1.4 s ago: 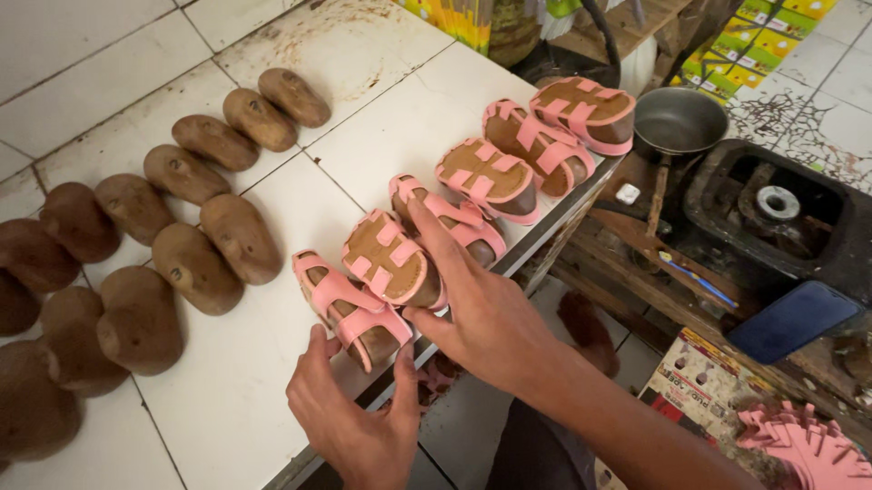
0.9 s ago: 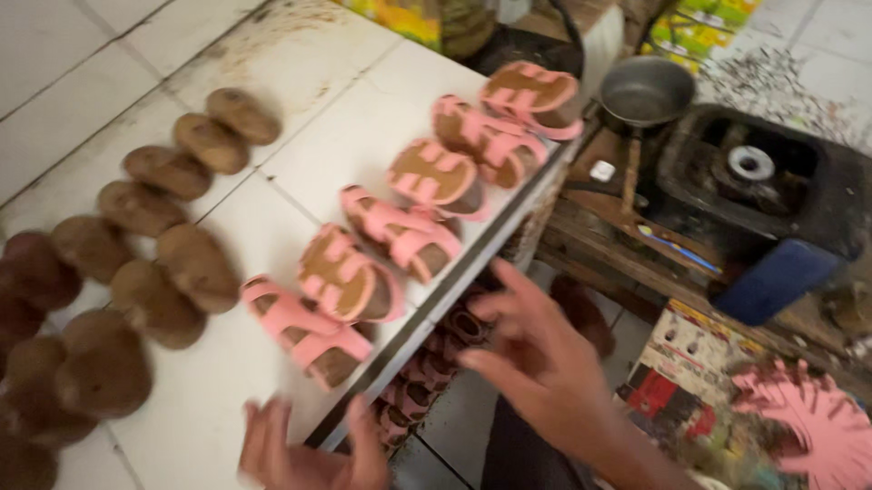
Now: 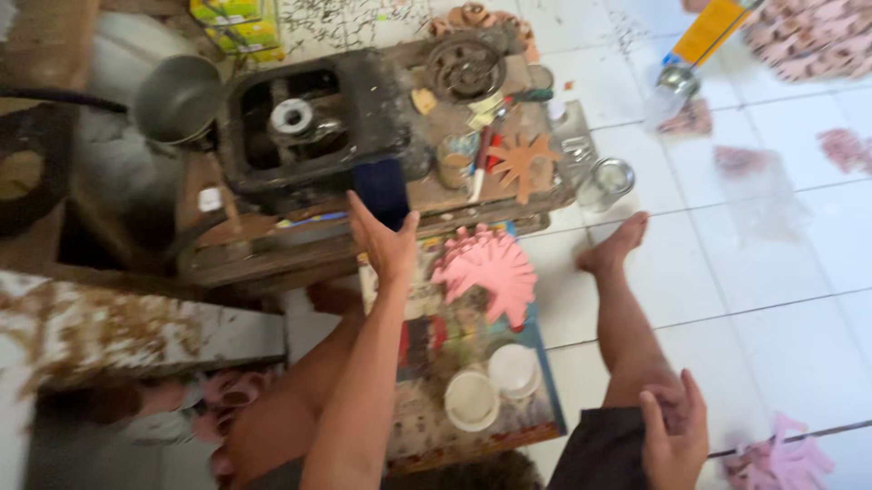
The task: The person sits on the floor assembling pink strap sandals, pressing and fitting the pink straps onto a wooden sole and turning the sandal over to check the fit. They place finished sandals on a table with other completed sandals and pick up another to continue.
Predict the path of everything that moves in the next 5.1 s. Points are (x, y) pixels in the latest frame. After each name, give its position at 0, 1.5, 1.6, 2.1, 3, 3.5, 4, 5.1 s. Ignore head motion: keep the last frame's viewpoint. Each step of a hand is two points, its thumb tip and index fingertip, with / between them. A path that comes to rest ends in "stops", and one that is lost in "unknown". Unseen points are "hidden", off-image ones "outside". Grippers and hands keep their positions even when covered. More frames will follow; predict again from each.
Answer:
pink strap sandal on a wooden last: hidden hidden hidden hidden (202, 470) (213, 473) outside outside
left hand: (420, 198)/(335, 172) (405, 183)/(329, 171) (403, 183)/(327, 172) (330, 259)/(300, 231) (163, 460)/(190, 436) outside/(210, 421) outside/(327, 482) outside
right hand: (643, 378)/(692, 348) (625, 362)/(677, 334) (622, 363)/(657, 339) (589, 356)/(600, 336) (495, 442)/(492, 397) (457, 434)/(456, 391) (472, 432)/(485, 415) outside

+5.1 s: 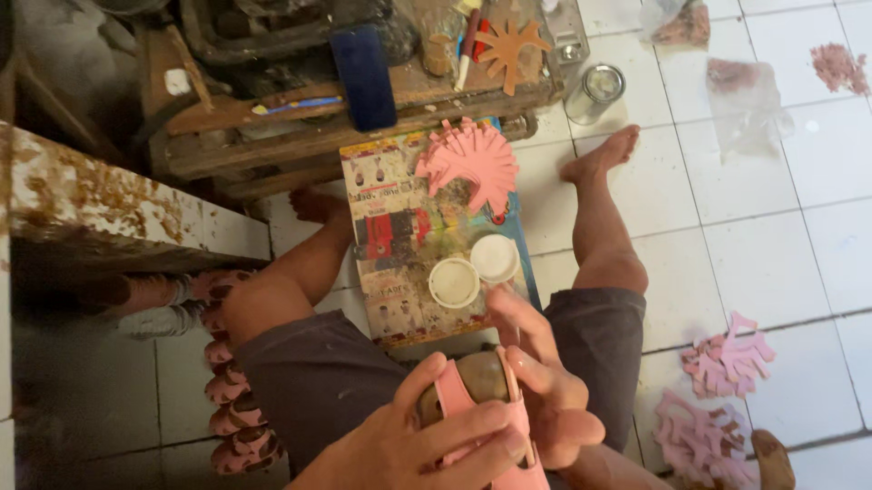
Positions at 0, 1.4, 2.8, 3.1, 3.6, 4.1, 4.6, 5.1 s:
pink strap sandal on a wooden last: (484, 415) (493, 420) (480, 402) (454, 376) (398, 375) (461, 364) (482, 371) (492, 377)
left hand: (488, 464)/(504, 450) (483, 461)/(499, 429) (490, 426)/(493, 418) (453, 385)/(430, 324) (424, 400)/(383, 366) (470, 379)/(463, 368) (483, 383)/(478, 343) (489, 392)/(481, 328)
right hand: (567, 435)/(520, 376) (590, 459)/(522, 382) (557, 452)/(498, 381) (513, 378)/(485, 350) (457, 313)/(463, 292) (501, 397)/(493, 359) (562, 421)/(505, 356) (552, 411)/(509, 350)

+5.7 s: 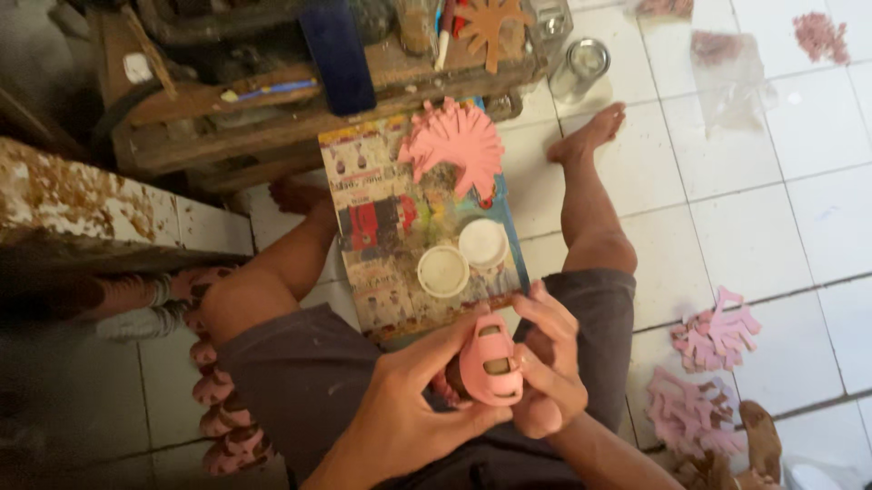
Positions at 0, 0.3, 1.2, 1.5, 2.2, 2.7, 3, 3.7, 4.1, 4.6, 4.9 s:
pink strap sandal on a wooden last: (486, 361) (488, 359) (479, 396) (405, 359) (464, 378) (481, 388) (485, 381) (482, 359) stops
left hand: (508, 406)/(484, 310) (506, 407)/(486, 308) (481, 400)/(489, 342) (396, 350)/(412, 313) (475, 392)/(475, 306) (496, 389)/(493, 313) (494, 372)/(489, 304) (479, 333)/(483, 294) (471, 319)/(483, 296) (471, 313)/(480, 287) (467, 313)/(487, 302)
right hand: (551, 402)/(514, 338) (563, 407)/(512, 340) (539, 402)/(501, 340) (439, 304)/(437, 269) (485, 351)/(489, 320) (553, 404)/(509, 333) (532, 414)/(523, 355) (570, 460)/(511, 376) (563, 454)/(508, 375) (579, 477)/(520, 383) (571, 456)/(505, 375)

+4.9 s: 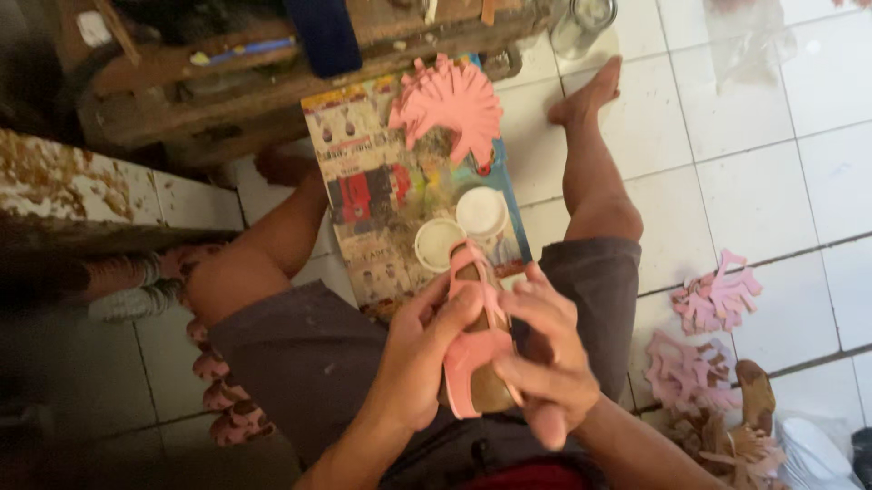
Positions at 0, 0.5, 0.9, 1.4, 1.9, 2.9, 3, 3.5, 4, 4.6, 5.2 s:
pink strap sandal on a wooden last: (478, 333) (489, 343) (487, 337) (484, 341) (479, 335) (478, 332) (484, 337) (482, 346) (470, 344) (407, 336) (460, 343)
left hand: (465, 293)/(487, 279) (472, 290)/(510, 306) (467, 288)/(509, 299) (469, 292)/(507, 300) (461, 284)/(500, 288) (451, 283)/(498, 283) (459, 297)/(500, 278) (487, 340)/(464, 260) (482, 342)/(462, 263) (381, 312)/(390, 268) (454, 327)/(446, 260)
right hand: (576, 438)/(506, 355) (565, 446)/(499, 360) (567, 462)/(515, 363) (563, 473)/(500, 369) (576, 483)/(514, 376) (564, 485)/(503, 376) (583, 488)/(510, 378) (600, 484)/(524, 380) (569, 452)/(505, 354) (455, 284)/(458, 259) (560, 428)/(490, 345)

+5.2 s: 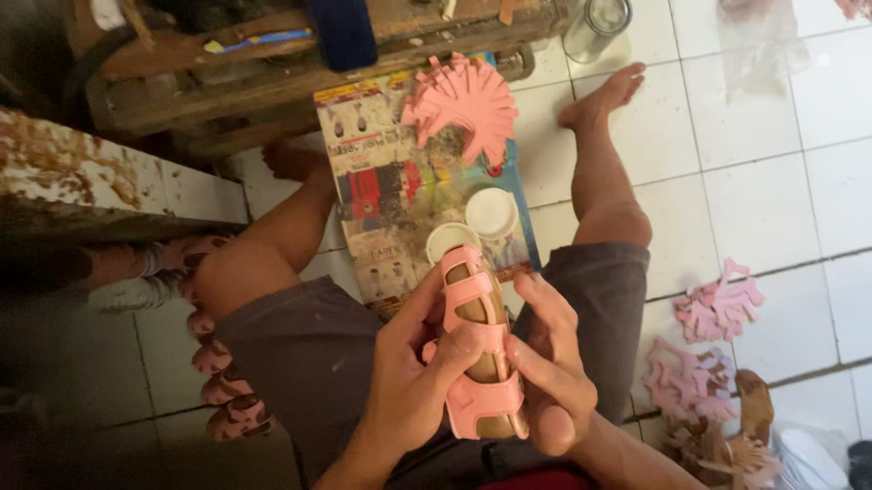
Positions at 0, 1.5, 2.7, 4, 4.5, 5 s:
pink strap sandal on a wooden last: (477, 344) (525, 373) (525, 386) (471, 321) (454, 334) (461, 366)
left hand: (473, 328)/(463, 260) (548, 433)/(519, 308) (538, 397)/(536, 384) (411, 273)/(451, 284) (399, 299)/(437, 309) (424, 328)/(469, 338)
right hand: (579, 434)/(507, 348) (638, 451)/(571, 356) (687, 450)/(583, 381) (470, 448)/(472, 319) (476, 455)/(469, 326) (570, 462)/(508, 355)

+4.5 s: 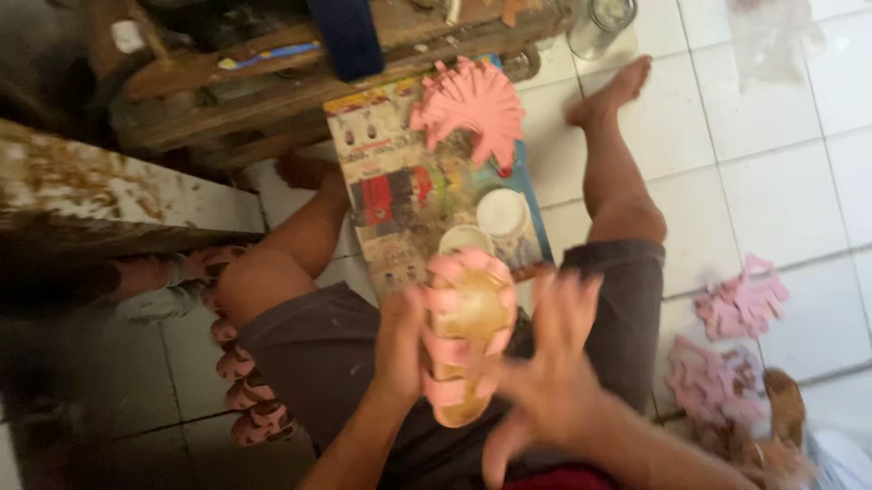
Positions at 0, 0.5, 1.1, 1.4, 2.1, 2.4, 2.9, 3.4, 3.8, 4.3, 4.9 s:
pink strap sandal on a wooden last: (467, 333) (476, 365) (479, 357) (492, 338) (474, 328) (436, 333) (350, 371) outside outside outside outside
left hand: (412, 300)/(450, 310) (437, 328)/(482, 337) (416, 323)/(464, 320) (431, 292)/(474, 306) (407, 282)/(467, 275) (380, 288)/(452, 258) (222, 372)/(288, 319) (270, 402)/(291, 383) (310, 386)/(326, 373) (266, 376)/(274, 354) (161, 298)/(166, 293)
right hand: (493, 452)/(482, 325) (587, 457)/(522, 353) (526, 479)/(497, 356) (527, 475)/(503, 351) outside/(483, 399) outside/(541, 355) (401, 325)/(433, 244) outside outside outside (529, 254)/(544, 202)

